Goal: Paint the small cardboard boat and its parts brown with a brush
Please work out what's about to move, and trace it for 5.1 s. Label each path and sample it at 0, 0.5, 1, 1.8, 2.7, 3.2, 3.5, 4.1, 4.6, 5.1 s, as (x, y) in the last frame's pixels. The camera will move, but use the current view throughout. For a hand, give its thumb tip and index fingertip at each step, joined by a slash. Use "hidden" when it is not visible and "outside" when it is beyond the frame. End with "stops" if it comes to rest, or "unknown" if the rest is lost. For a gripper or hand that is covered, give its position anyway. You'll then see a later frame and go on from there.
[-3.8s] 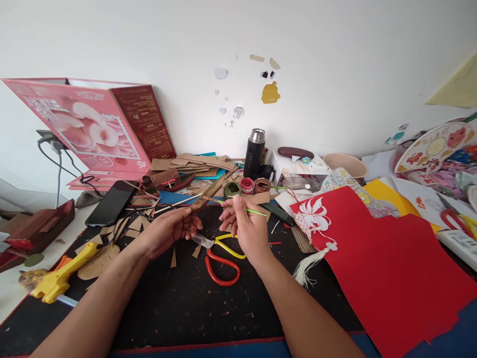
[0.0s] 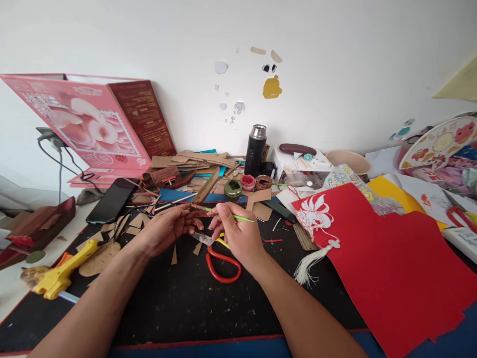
bright green paintbrush: (222, 214) (221, 215) (223, 214) (221, 213) (218, 217) (226, 210) (222, 214) (228, 209) (232, 208) (223, 215)
left hand: (194, 210)/(201, 210) (194, 211)/(200, 211) (195, 211)/(203, 210) (204, 209)/(203, 214) (202, 209)/(198, 214) (201, 209)/(201, 209) (202, 208)/(199, 213) (198, 207)/(202, 205) stops
right hand: (219, 201)/(208, 216) (216, 204)/(206, 218) (218, 202)/(208, 217) (217, 204)/(206, 218) (214, 208)/(201, 221) (223, 201)/(211, 213) (218, 204)/(206, 219) (224, 200)/(213, 211) (227, 198)/(216, 209) (218, 204)/(205, 218)

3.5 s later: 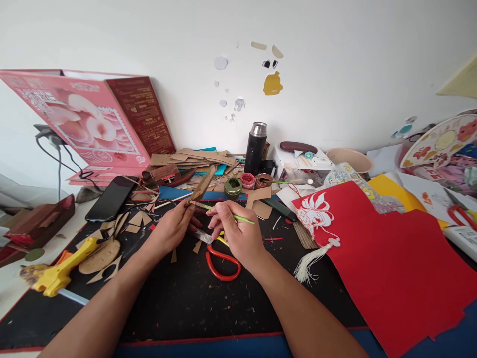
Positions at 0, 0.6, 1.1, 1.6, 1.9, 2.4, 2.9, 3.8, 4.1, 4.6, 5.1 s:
bright green paintbrush: (222, 212) (228, 207) (232, 206) (222, 213) (220, 214) (228, 207) (235, 203) (240, 203) (250, 199) (257, 194) (261, 192)
right hand: (218, 202)/(205, 217) (224, 198)/(212, 209) (227, 196)/(215, 207) (218, 202)/(204, 216) (216, 204)/(202, 216) (224, 196)/(212, 211) (230, 193)/(219, 206) (237, 190)/(224, 202) (248, 183)/(234, 194) (256, 178)/(240, 186) (257, 177)/(242, 184)

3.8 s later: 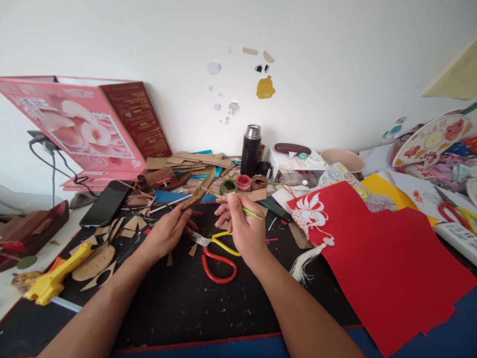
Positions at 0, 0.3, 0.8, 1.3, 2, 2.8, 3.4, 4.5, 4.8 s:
bright green paintbrush: (234, 205) (246, 201) (254, 195) (259, 193) (248, 185) (225, 184) (230, 194) (222, 193) (204, 182)
left hand: (194, 208)/(198, 210) (195, 209)/(200, 209) (195, 210)/(201, 210) (195, 211)/(201, 213) (189, 205)/(195, 207) (187, 206)/(197, 202) (187, 206)/(197, 199) (186, 208)/(194, 196) (186, 211)/(194, 194)
right hand: (230, 192)/(218, 205) (241, 185)/(228, 196) (249, 180)/(234, 189) (250, 179)/(236, 186) (249, 175)/(237, 188) (225, 187)/(224, 190) (230, 195)/(228, 196) (235, 216)/(235, 227) (207, 215)/(205, 222)

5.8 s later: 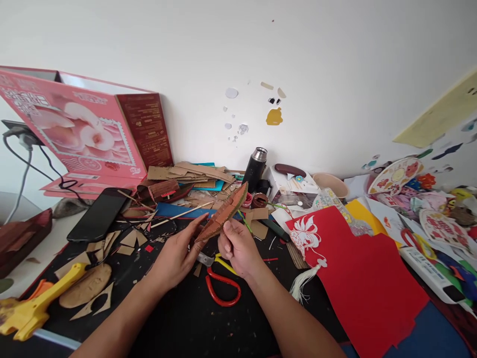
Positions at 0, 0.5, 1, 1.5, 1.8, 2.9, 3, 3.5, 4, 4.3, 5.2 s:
small brown cardboard boat: (224, 213) (230, 215) (229, 218) (225, 220) (227, 220) (217, 218) (213, 218) (232, 244) (225, 239) (188, 203) (194, 204)
left hand: (204, 236)/(208, 216) (202, 223)/(200, 221) (198, 221)/(197, 239) (216, 240)/(214, 228) (214, 232)/(213, 226) (207, 230)/(202, 226) (204, 231)/(198, 219) (200, 268)/(216, 253) (205, 255)/(209, 241) (182, 211)/(176, 217) (185, 212)/(179, 215)
right hand: (225, 220)/(221, 231) (231, 223)/(223, 230) (229, 226)/(224, 234) (219, 230)/(213, 231) (218, 231)/(214, 233) (218, 231)/(214, 234) (216, 232)/(211, 232) (212, 231)/(209, 237) (210, 233)/(208, 244) (215, 244)/(207, 259) (270, 200)/(267, 201)

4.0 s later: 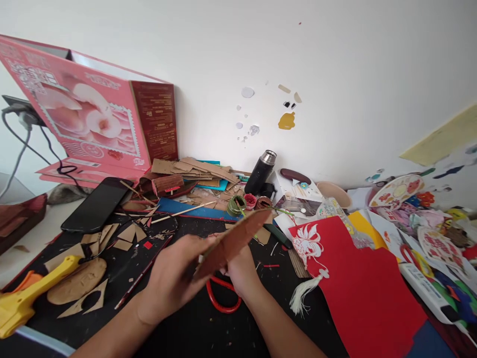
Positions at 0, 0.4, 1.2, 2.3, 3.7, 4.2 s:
small brown cardboard boat: (233, 243) (194, 201) (198, 202) stops
thin yellow-green paintbrush: hidden (284, 211) (285, 208) (298, 209) (303, 213) (306, 216)
left hand: (210, 258)/(216, 244) (188, 209)/(180, 215) (189, 210)/(183, 212) (184, 212)/(183, 211) stops
right hand: (214, 234)/(209, 245) (221, 247)/(210, 262) (275, 204)/(271, 205) (286, 202)/(279, 215) (293, 206)/(284, 220) (295, 209)/(286, 221)

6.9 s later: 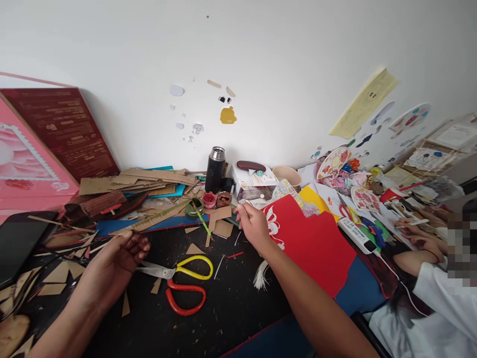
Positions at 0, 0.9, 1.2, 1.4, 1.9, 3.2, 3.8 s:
left hand: (138, 234)/(132, 235) (139, 234)/(133, 236) (140, 234)/(134, 235) (141, 234)/(135, 236) (143, 235)/(136, 236) (141, 235)/(139, 238) (142, 236)/(141, 238)
right hand: (239, 204)/(236, 217) (246, 199)/(239, 210) (247, 200)/(241, 211) (247, 200)/(241, 211) (245, 204)/(239, 206) (246, 201)/(239, 209) (245, 205)/(239, 204)

